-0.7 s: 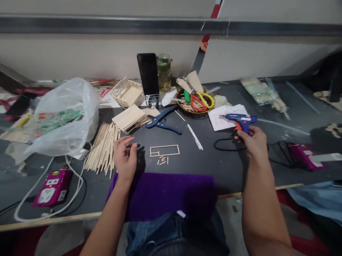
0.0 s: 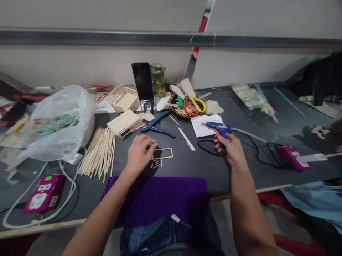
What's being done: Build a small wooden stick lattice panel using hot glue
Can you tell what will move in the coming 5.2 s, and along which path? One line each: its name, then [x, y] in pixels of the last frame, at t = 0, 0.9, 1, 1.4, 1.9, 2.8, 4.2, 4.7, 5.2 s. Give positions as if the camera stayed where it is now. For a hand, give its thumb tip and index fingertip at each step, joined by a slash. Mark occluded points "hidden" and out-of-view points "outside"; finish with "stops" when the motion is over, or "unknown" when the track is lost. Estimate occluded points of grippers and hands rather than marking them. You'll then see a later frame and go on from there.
blue hot glue gun: [219, 129] [210, 130] [210, 130] [213, 131] [239, 127] [183, 138] [178, 140] stops
rectangular wooden stick frame: [162, 154] [162, 154] [162, 154] [162, 154] [162, 154] [162, 154] [155, 153] [148, 153] [148, 153]
short wooden stick piece: [148, 157] [148, 157] [148, 157] [148, 157] [148, 157] [148, 157] hidden hidden [135, 147]
white pen: [186, 139] [182, 141] [183, 142] [181, 141] [178, 135] [167, 134] stops
white printed paper slip: [206, 126] [199, 126] [198, 126] [196, 128] [190, 129] stops
left hand: [155, 143]/[156, 144] [184, 133]/[181, 134] [187, 137]/[184, 136] [182, 133]/[181, 137] [174, 129]/[172, 131] [140, 153]/[141, 155] [145, 151]/[147, 152] [140, 148]/[139, 147] [134, 141]/[134, 147]
right hand: [215, 135]/[220, 135] [208, 135]/[210, 137] [207, 136]/[209, 137] [210, 137]/[214, 137] [225, 140]/[238, 130] [172, 152]/[176, 150] [171, 151]/[170, 149] stops

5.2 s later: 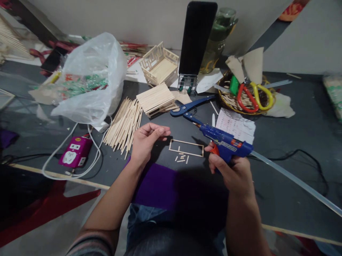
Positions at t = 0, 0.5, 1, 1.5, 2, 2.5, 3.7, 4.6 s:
blue hot glue gun: [226, 142] [225, 145] [212, 152] [208, 151] [208, 151] [209, 151] [277, 138] [254, 138]
short wooden stick piece: [167, 134] [162, 128] [173, 136] [173, 137] [173, 138] [173, 138] [172, 136] [175, 151]
left hand: [167, 127]/[163, 132] [169, 130]/[166, 121] [174, 136]/[173, 135] [175, 137]/[175, 137] [175, 138]/[175, 138] [174, 137]/[176, 136] [176, 138]/[173, 137] [179, 157]/[173, 152]
right hand: [211, 153]/[208, 149] [210, 155]/[205, 153] [201, 162]/[198, 163] [197, 161]/[196, 160] [198, 161]/[195, 158] [198, 161]/[196, 159] [265, 141]/[267, 149] [177, 152]/[179, 149]

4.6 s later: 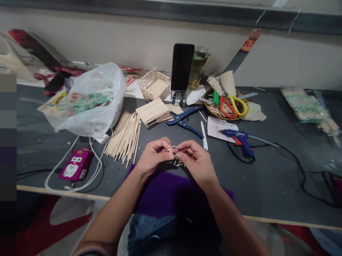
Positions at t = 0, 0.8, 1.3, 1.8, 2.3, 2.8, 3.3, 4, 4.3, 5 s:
left hand: [178, 156]/[172, 154] [169, 160]/[171, 143] [168, 155]/[171, 146] stops
right hand: [176, 153]/[178, 151] [178, 151]/[176, 153] [176, 152]/[175, 153] [176, 151]/[174, 154] [176, 151]/[174, 154] [176, 151]/[174, 154] [175, 151]/[174, 154] [182, 147]/[178, 148] [180, 149]/[177, 152] [175, 151]/[174, 154]

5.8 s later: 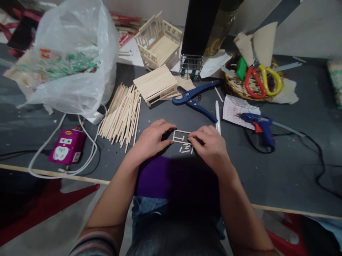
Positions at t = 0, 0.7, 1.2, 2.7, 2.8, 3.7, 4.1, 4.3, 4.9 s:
right hand: [191, 136]/[189, 138] [187, 138]/[182, 136] stops

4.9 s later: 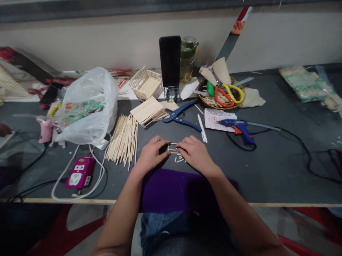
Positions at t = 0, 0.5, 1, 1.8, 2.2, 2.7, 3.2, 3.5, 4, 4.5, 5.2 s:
blue hot glue gun: [239, 127] [239, 127] [239, 127] [236, 131] [205, 147] [204, 146] [205, 145] [208, 146] [206, 146] [204, 147] [204, 145]
rectangular wooden stick frame: [176, 149] [183, 148] [183, 148] [183, 148] [181, 149] [181, 147] [183, 149] [184, 144] [182, 136] [182, 135] [178, 135]
short wooden stick piece: [173, 150] [173, 150] [173, 150] [173, 150] [173, 150] [172, 148] [175, 148] [174, 147] [171, 142] [170, 141] [168, 141]
left hand: [169, 151]/[171, 144] [169, 151]/[171, 144] [170, 151]/[172, 142] [171, 152]/[172, 143] [171, 153]/[173, 143] [170, 151]/[172, 141] [171, 146]/[172, 144] [171, 142]/[171, 142] [169, 137]/[166, 138] stops
right hand: [178, 148]/[176, 149] [212, 135]/[208, 135] [241, 132]/[243, 130] [228, 144]/[232, 136] [203, 154]/[201, 151] [202, 153]/[200, 152] [203, 152]/[201, 150] [205, 154]/[202, 153] [204, 154]/[202, 153] [201, 156]/[201, 152] [199, 152]/[199, 148]

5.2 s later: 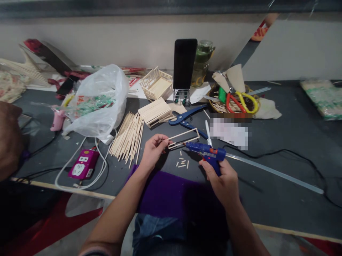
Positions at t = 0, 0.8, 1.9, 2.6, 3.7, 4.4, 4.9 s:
blue hot glue gun: [209, 153] [203, 151] [203, 151] [203, 151] [260, 136] [250, 143] [250, 143]
rectangular wooden stick frame: [183, 139] [185, 139] [185, 140] [185, 139] [183, 141] [181, 143] [180, 149]
short wooden stick piece: [173, 144] [173, 145] [173, 145] [173, 145] [172, 146] [170, 147] [173, 152]
right hand: [203, 160]/[204, 155] [200, 158]/[200, 152] [201, 158]/[201, 149] [200, 159]/[201, 150] [258, 139]/[257, 144] [183, 152]/[183, 154] [186, 149]/[187, 155]

